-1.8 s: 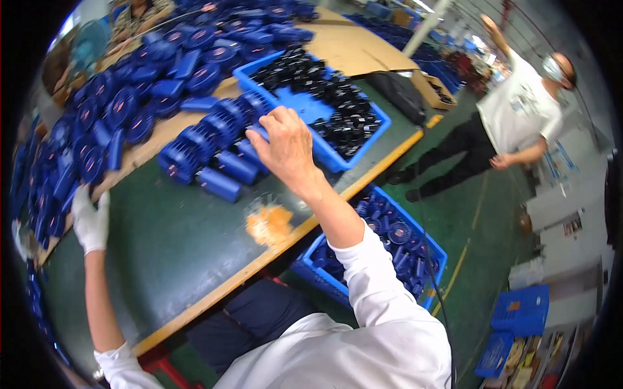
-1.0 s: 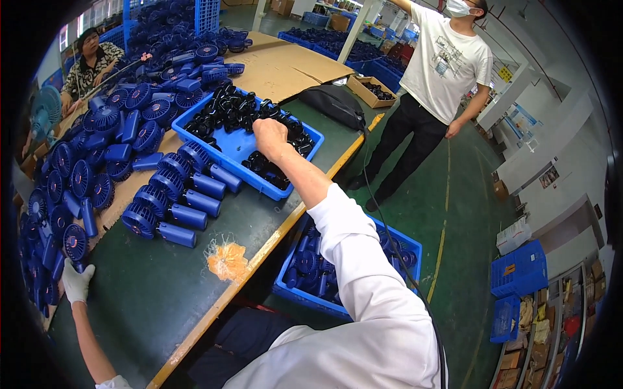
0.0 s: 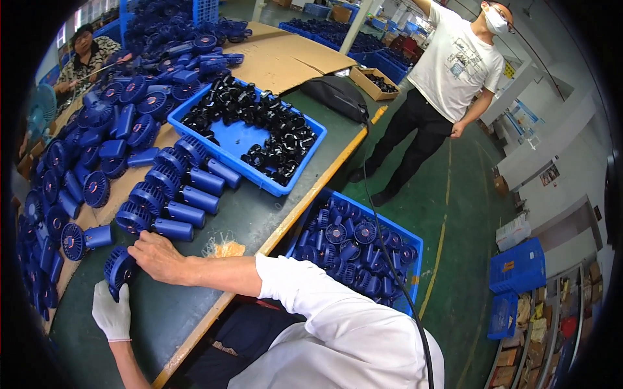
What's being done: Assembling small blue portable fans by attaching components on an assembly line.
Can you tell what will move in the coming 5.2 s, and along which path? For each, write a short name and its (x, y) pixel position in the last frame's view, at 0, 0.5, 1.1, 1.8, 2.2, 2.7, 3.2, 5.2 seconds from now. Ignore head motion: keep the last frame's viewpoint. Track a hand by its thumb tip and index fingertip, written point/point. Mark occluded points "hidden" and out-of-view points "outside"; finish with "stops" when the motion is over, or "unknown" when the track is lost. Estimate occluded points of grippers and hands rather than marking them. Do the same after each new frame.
blue handheld fan: (119, 272) (117, 276) (85, 279) (112, 272) (113, 273) (129, 261) (139, 257) hidden
black plastic clip: hidden hidden (133, 264) (128, 287) hidden hidden hidden hidden
left hand: (120, 288)/(107, 286) (117, 289)/(109, 294) (94, 286)/(97, 271) (130, 288)/(126, 284) (133, 286)/(130, 284) (133, 271)/(148, 277) (124, 274)/(160, 278) (104, 267)/(104, 257)
right hand: (142, 259)/(134, 252) (145, 265)/(133, 253) (134, 269)/(131, 260) (131, 282)/(134, 279) (126, 283)/(136, 292) (132, 258)/(145, 281) (141, 279)/(136, 263) (272, 320)/(275, 305)

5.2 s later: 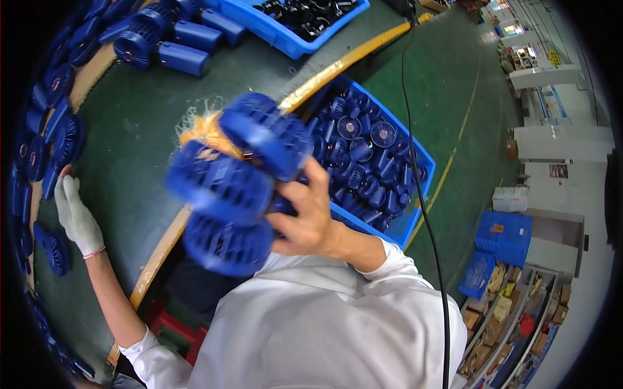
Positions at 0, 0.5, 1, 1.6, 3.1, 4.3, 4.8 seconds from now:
bunch of three blue fans: (238, 185) (388, 180) (385, 202) (381, 198) hidden hidden hidden
bunch of three blue fans: (173, 29) (173, 29) (173, 29) (173, 29) (374, 175) hidden hidden
right hand: (260, 228)/(266, 208) (371, 190)/(382, 191) (363, 208)/(368, 215) (261, 134)/(265, 131) (360, 204)/(373, 201) (338, 191)/(341, 194) (267, 21)/(280, 15)

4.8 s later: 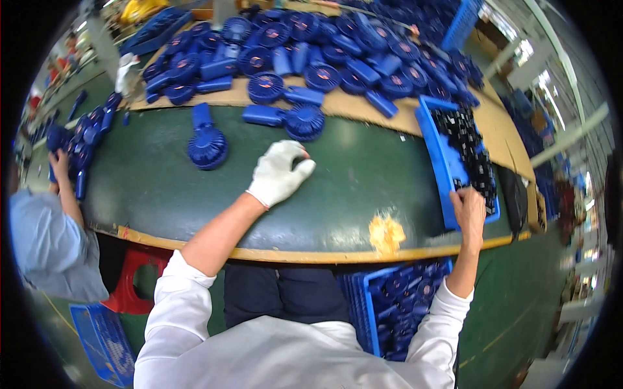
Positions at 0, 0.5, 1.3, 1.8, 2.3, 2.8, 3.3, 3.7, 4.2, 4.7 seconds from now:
blue handheld fan: (292, 120) (292, 120) (292, 120) (292, 120) (292, 120) (293, 121) (341, 155) (347, 175) (344, 173) (350, 173)
black plastic clip: hidden hidden hidden hidden hidden (343, 157) (381, 142) (388, 145) (384, 144) (394, 138)
left hand: (308, 164)/(301, 158) (318, 175)/(311, 164) (442, 266)/(437, 234) (445, 270)/(438, 252) (414, 310)/(409, 305) (294, 113)/(277, 108) (341, 175)/(321, 155) (345, 196)/(329, 164) (332, 192)/(325, 169) (339, 188)/(318, 172)
right hand: (450, 195)/(458, 196) (446, 166)/(450, 183) (453, 174)/(454, 171) (459, 159)/(469, 157) (433, 141)/(446, 139) (334, 158)/(344, 150) (375, 145)/(379, 139) (383, 146)/(384, 142) (379, 148)/(380, 142) (386, 145)/(388, 137)

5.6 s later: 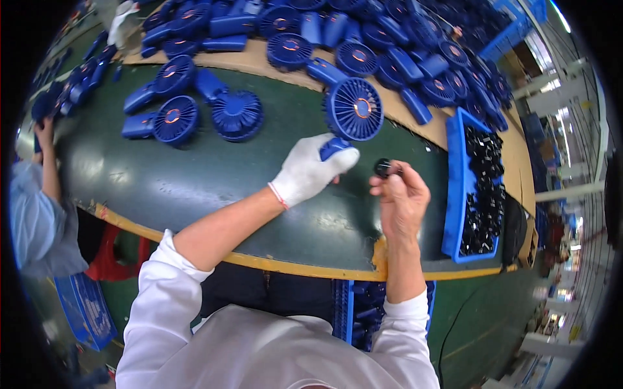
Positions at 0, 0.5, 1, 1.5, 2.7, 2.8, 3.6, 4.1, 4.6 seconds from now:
blue handheld fan: (349, 119) (387, 153) (363, 156) (384, 177) (442, 186) stops
black plastic clip: (386, 169) (379, 174) (372, 178) (366, 183) hidden hidden hidden hidden hidden
blue handheld fan: (303, 59) (303, 59) (303, 59) (303, 59) (304, 91) (306, 95) (330, 176) (331, 195) (336, 208)
left hand: (352, 155)/(346, 157) (373, 198)/(347, 185) (364, 162)/(358, 187) (362, 166)/(361, 206) (300, 125)/(288, 118) (295, 128)/(283, 123) (316, 191)/(320, 155) (312, 200)/(318, 176) (314, 211)/(327, 189)
right hand: (390, 176)/(388, 165) (388, 176)/(378, 182) (385, 163)/(356, 171) (367, 184)/(365, 173) (461, 187)/(462, 184) (459, 188)/(461, 184) (459, 190)/(461, 183) (460, 185)/(459, 184) (466, 192)/(467, 180)

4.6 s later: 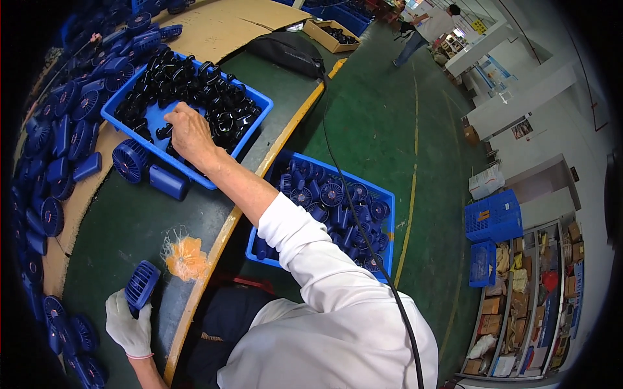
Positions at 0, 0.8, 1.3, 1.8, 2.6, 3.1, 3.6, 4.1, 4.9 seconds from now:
blue handheld fan: (140, 289) (114, 281) (85, 300) (89, 299) (91, 300) (88, 307) (94, 297) (94, 302) (91, 278)
black plastic clip: (164, 131) (90, 206) (97, 279) hidden hidden (102, 312) (99, 314) (105, 303) (99, 275)
left hand: (141, 307)/(123, 293) (117, 294)/(117, 303) (94, 311)/(94, 294) (95, 306)/(102, 300) (90, 319)/(98, 301) (91, 314)/(98, 303) (91, 321)/(106, 301) (92, 317)/(94, 299) (102, 302)/(106, 291)
right hand: (177, 123)/(166, 118) (92, 219)/(82, 216) (99, 274)/(93, 269) (94, 291)/(91, 284) (105, 324)/(102, 316) (111, 327)/(111, 308) (92, 306)/(106, 309) (99, 315)/(91, 295) (96, 293)/(95, 275)

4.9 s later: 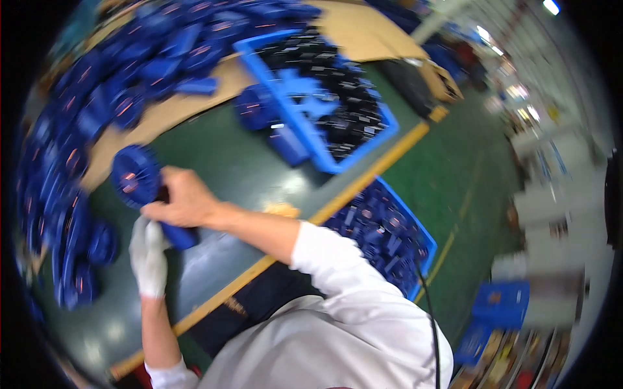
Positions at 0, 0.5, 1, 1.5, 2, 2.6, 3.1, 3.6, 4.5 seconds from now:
blue handheld fan: (149, 192) (160, 159) (168, 152) (192, 153) (253, 126) stops
blue handheld fan: hidden hidden hidden (81, 288) (71, 213) (68, 204) (199, 213) (173, 199) (128, 194)
black plastic clip: hidden hidden hidden hidden hidden hidden hidden (185, 107) (160, 201)
left hand: (149, 221)/(155, 212) (314, 313)/(304, 292) (349, 386)/(339, 388) (161, 331)/(144, 320) (63, 236)/(47, 226) (68, 229)/(54, 217) (190, 229)/(173, 217) (169, 215)/(158, 221) (154, 210)/(163, 215)
right hand: (149, 209)/(156, 191) (154, 170)/(168, 166) (159, 163)/(163, 161) (191, 163)/(201, 153) (268, 112)/(279, 108) (307, 89)/(306, 87) (316, 79)/(317, 77) (191, 130)/(188, 116) (164, 207)/(162, 207)

